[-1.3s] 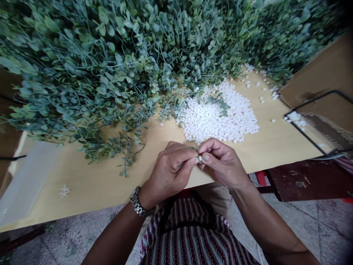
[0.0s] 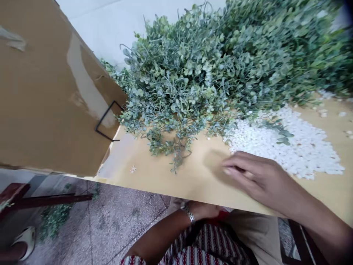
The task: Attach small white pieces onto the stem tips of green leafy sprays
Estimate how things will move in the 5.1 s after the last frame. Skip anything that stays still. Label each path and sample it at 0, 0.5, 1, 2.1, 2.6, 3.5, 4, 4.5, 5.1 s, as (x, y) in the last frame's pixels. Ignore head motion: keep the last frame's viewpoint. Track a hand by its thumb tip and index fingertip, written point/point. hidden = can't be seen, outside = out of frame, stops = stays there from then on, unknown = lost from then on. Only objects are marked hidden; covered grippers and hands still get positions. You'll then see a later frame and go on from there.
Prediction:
green leafy spray: (178, 158) (186, 164) (235, 168) (231, 169) (228, 161) (230, 165) (233, 168) (232, 167) (229, 167)
right hand: (228, 173)/(221, 171) (204, 159)/(202, 161) (257, 180)/(259, 186) (230, 198)/(229, 208) (257, 166)/(254, 167) (264, 171)/(259, 173) (260, 176)/(256, 175) (255, 175)/(251, 175) (254, 176)/(254, 174)

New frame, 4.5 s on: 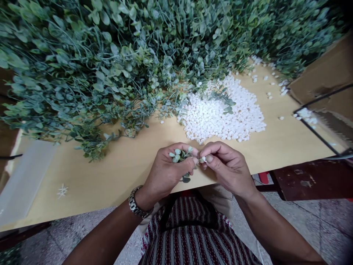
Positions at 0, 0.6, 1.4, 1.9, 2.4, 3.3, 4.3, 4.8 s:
green leafy spray: (181, 157) (179, 156) (180, 157) (183, 158) (184, 160) (187, 162) (190, 166) (190, 166)
small white piece: (204, 159) (205, 157) (202, 158) (202, 158) (200, 159) (201, 157) (208, 166) (207, 167)
left hand: (200, 159)/(198, 156) (195, 157)/(193, 157) (195, 156)/(194, 158) (194, 158)/(196, 162) (196, 158)/(197, 164) (189, 156)/(191, 157) (198, 159)/(200, 165) (197, 161)/(200, 167)
right hand: (205, 157)/(202, 158) (204, 158)/(204, 156) (203, 160)/(204, 156) (201, 159)/(203, 156) (200, 159)/(202, 157) (206, 144)/(200, 146) (208, 157)/(208, 158) (206, 159)/(205, 160)

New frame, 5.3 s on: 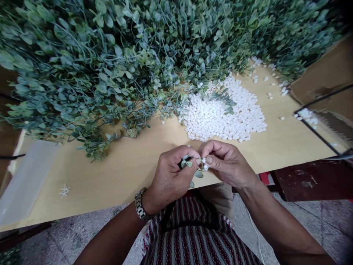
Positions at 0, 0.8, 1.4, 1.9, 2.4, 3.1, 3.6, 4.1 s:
green leafy spray: (192, 165) (194, 162) (189, 173) (185, 173) (192, 174) (194, 172) stops
small white piece: (206, 167) hidden hidden (197, 168) (202, 170) hidden hidden (206, 173)
small white piece: hidden hidden (188, 147) (193, 153) (198, 160) stops
left hand: (198, 161)/(201, 168) (200, 165)/(200, 150) (194, 169)/(195, 171) (182, 161)/(189, 164) (193, 165)/(199, 169) (191, 167)/(197, 175) (191, 165)/(196, 174) (192, 165)/(199, 174)
right hand: (205, 160)/(204, 160) (206, 162)/(203, 159) (198, 167)/(197, 173) (191, 146)/(188, 151) (199, 158)/(198, 160) stops

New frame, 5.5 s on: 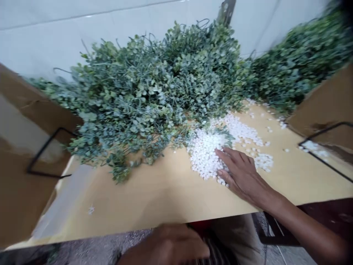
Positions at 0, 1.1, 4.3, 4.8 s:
pile of small white pieces: (223, 148) (220, 146) (220, 146) (215, 147)
right hand: (220, 168)/(217, 152) (196, 163)/(191, 145) (248, 101)/(246, 99) (228, 112)/(223, 113)

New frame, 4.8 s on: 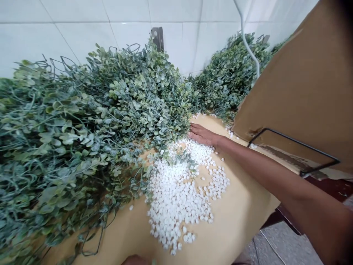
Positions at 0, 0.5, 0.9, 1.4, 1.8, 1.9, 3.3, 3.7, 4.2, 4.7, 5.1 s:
pile of small white pieces: (182, 188) (182, 194) (187, 193) (185, 199) (188, 200) stops
right hand: (187, 135)/(184, 134) (189, 162)/(182, 152) (225, 164)/(213, 154) (209, 194)/(203, 176) (201, 247)/(200, 244) (201, 245)/(201, 245) outside outside outside outside outside

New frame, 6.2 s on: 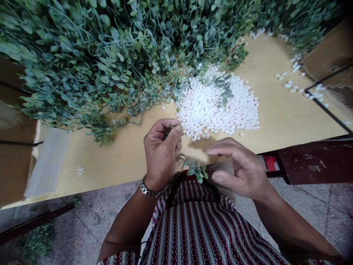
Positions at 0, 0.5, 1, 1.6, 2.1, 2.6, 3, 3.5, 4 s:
green leafy spray: (191, 165) (189, 149) (185, 163) (193, 162) (194, 156) (196, 154) (200, 158) (199, 159) (197, 158)
left hand: (183, 126)/(179, 126) (182, 146)/(181, 128) (199, 165)/(196, 166) (192, 155)/(191, 156) (192, 152)/(191, 153) (194, 149)/(194, 152) (196, 148)/(199, 152) stops
right hand: (210, 175)/(207, 157) (204, 165)/(203, 166) (199, 164)/(195, 163) (228, 137)/(222, 136) (210, 139)/(207, 141) (207, 148)/(211, 151) (203, 150)/(206, 150) (202, 148)/(205, 150) (201, 151)/(202, 152)

